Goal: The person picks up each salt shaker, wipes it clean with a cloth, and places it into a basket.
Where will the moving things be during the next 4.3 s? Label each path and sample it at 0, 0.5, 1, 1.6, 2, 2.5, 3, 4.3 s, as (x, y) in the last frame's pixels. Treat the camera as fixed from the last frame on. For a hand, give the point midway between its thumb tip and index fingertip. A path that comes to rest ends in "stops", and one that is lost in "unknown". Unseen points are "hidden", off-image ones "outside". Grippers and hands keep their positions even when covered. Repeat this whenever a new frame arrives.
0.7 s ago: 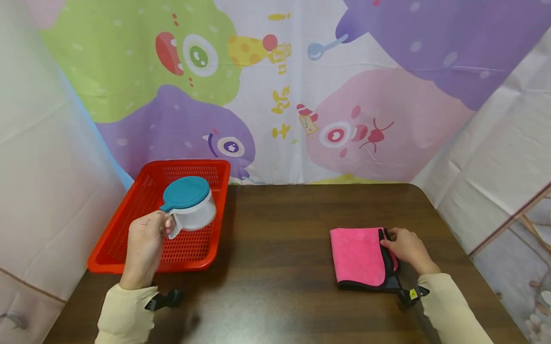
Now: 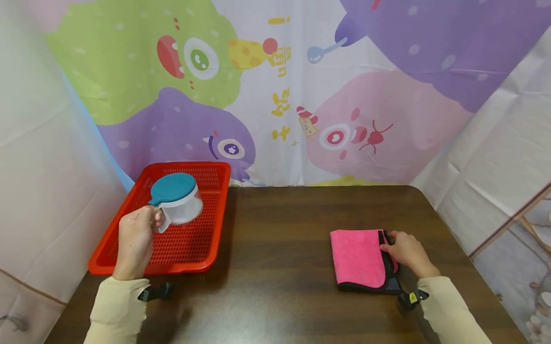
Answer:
white salt shaker with teal lid: (177, 199) (176, 190) (168, 177) (166, 168) (167, 168) (172, 172) (176, 179) (190, 190)
left hand: (162, 210) (161, 200) (154, 187) (156, 178) (158, 176) (165, 178) (171, 182) (184, 195)

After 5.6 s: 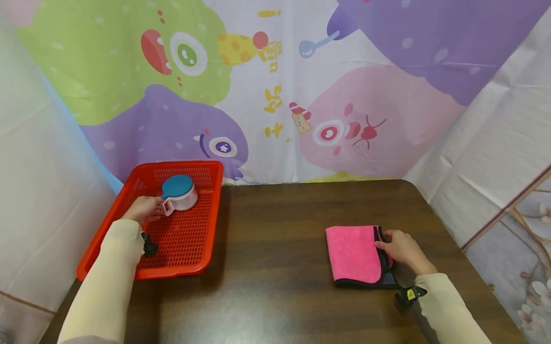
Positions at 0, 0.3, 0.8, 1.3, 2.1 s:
left hand: (170, 199) (169, 199) (162, 196) (156, 184) unknown

